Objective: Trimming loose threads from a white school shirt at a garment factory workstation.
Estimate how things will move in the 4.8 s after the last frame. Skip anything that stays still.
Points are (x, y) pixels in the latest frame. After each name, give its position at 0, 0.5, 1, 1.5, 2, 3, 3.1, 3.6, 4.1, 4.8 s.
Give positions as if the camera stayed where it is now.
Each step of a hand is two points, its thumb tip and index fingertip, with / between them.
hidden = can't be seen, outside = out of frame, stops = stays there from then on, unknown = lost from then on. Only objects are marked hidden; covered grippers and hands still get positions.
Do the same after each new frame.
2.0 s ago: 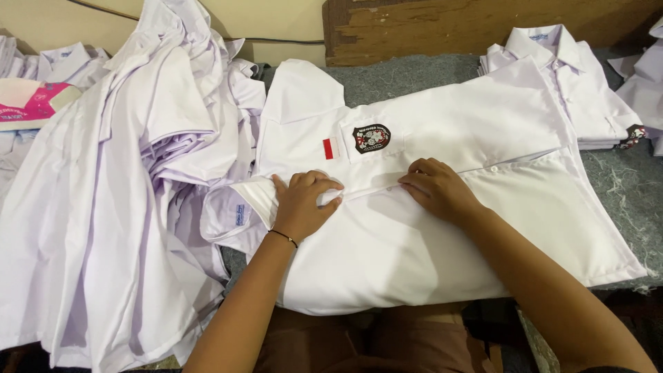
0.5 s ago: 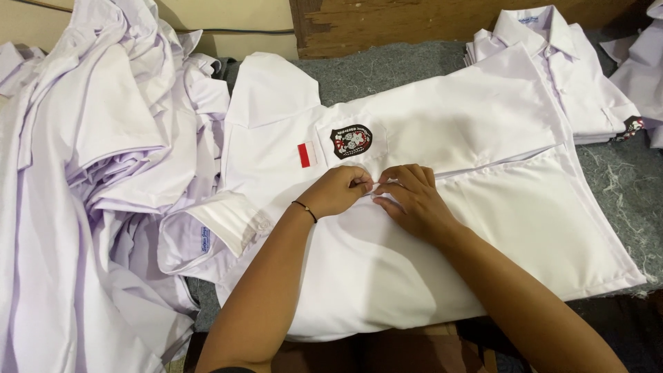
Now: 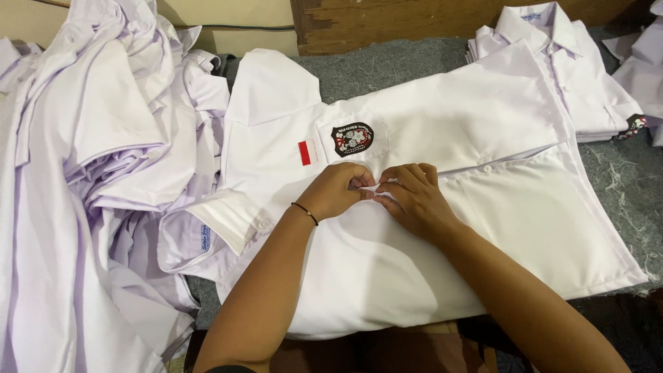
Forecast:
left hand: (373, 197)/(371, 187) (370, 194)/(369, 189) (370, 196)/(368, 192) (372, 196)/(371, 190) (372, 195)/(371, 190) (369, 198)/(369, 195) (368, 199)/(369, 196) (369, 200)/(367, 192) (368, 197)/(368, 198) (374, 204)/(368, 202)

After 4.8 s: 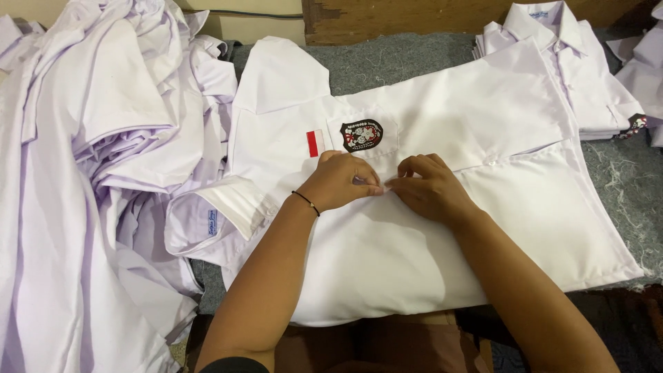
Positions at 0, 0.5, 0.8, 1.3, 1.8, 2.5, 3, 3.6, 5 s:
left hand: (382, 193)/(376, 191) (343, 188)/(334, 170) (308, 181)/(288, 153) (281, 173)/(260, 150) (289, 179)/(291, 153) (433, 168)/(427, 167) (427, 167)/(429, 170) (433, 173)/(430, 172) (420, 175)/(428, 172)
right hand: (396, 186)/(395, 189) (427, 163)/(431, 164) (436, 160)/(435, 148) (457, 150)/(458, 135) (448, 184)/(442, 173) (441, 187)/(442, 176) (436, 184)/(434, 175) (434, 182)/(439, 174) (433, 178)/(440, 179)

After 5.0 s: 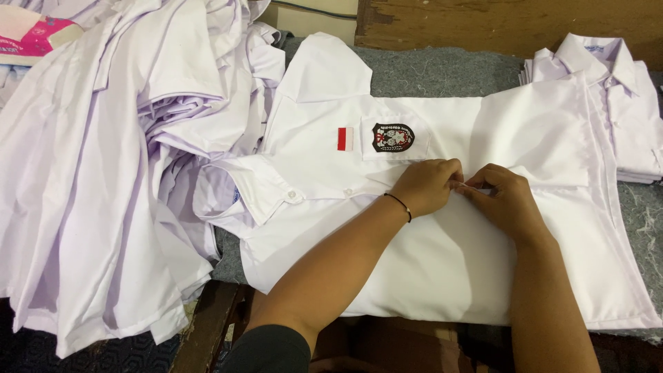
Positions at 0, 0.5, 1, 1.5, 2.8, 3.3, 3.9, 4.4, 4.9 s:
left hand: (447, 184)/(455, 183) (438, 185)/(448, 190) (444, 183)/(449, 186) (456, 186)/(455, 183) (319, 211)/(316, 185) (310, 214)/(308, 186) (310, 213)/(310, 186) (464, 209)/(476, 191) (525, 182)/(527, 182)
right hand: (460, 189)/(466, 192) (465, 189)/(474, 195) (467, 185)/(474, 193) (464, 187)/(473, 188) (594, 172)/(620, 179) (605, 171)/(611, 188) (607, 182)/(608, 202) (525, 198)/(525, 188) (532, 195)/(532, 188)

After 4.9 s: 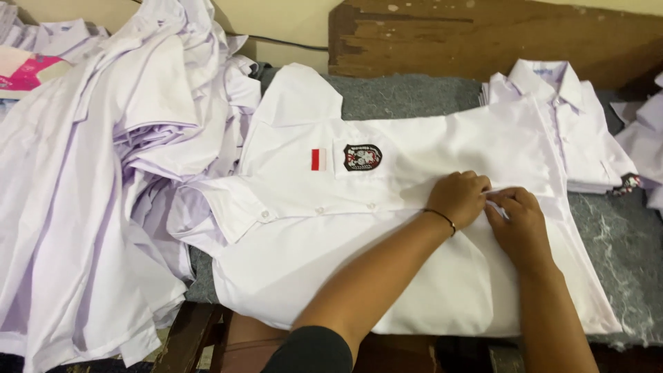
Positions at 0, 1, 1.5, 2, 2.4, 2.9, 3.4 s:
right hand: (490, 206)/(489, 199) (485, 202)/(486, 201) (483, 201)/(492, 204) (486, 201)/(491, 205) (485, 200)/(490, 203) (488, 201)/(495, 213) (492, 201)/(496, 210)

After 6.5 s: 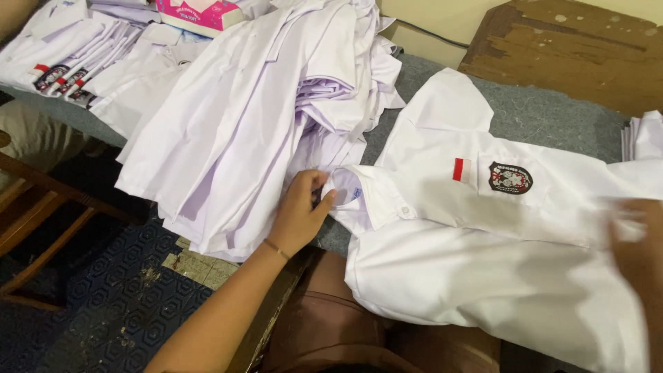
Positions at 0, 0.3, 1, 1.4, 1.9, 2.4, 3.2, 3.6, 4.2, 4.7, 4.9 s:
left hand: (333, 193)/(325, 179) (351, 174)/(356, 165) (365, 180)/(368, 183) (366, 183)/(362, 187) (364, 179)/(359, 176) (364, 176)/(362, 171) (348, 170)/(352, 172) (350, 165)/(356, 177) (355, 170)/(360, 170) (355, 180)/(353, 165) (355, 195)/(346, 182)
right hand: (609, 215)/(622, 207) (378, 244)/(389, 198) (423, 192)/(419, 203) (419, 194)/(430, 180) (398, 206)/(405, 192) (406, 204)/(396, 187) (412, 199)/(403, 181) (413, 198)/(403, 181) (414, 196)/(407, 183) stops

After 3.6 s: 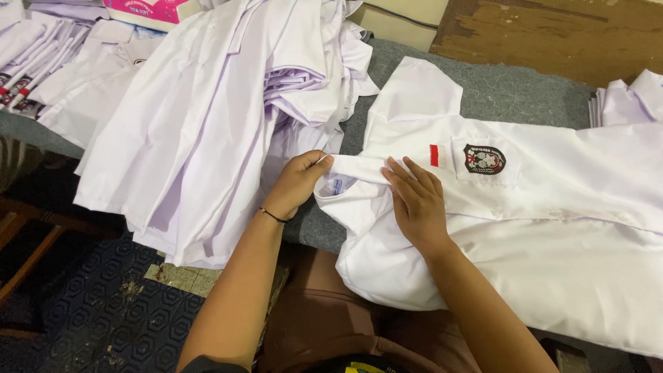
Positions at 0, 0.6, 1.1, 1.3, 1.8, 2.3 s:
left hand: (327, 158)/(335, 169) (333, 162)/(338, 162) (333, 172)/(330, 157) (333, 189)/(324, 176) (351, 207)/(344, 190) (335, 205)/(382, 218)
right hand: (394, 186)/(382, 170) (395, 184)/(387, 171) (399, 180)/(390, 172) (398, 180)/(390, 173) (397, 185)/(400, 182) (397, 182)/(400, 183)

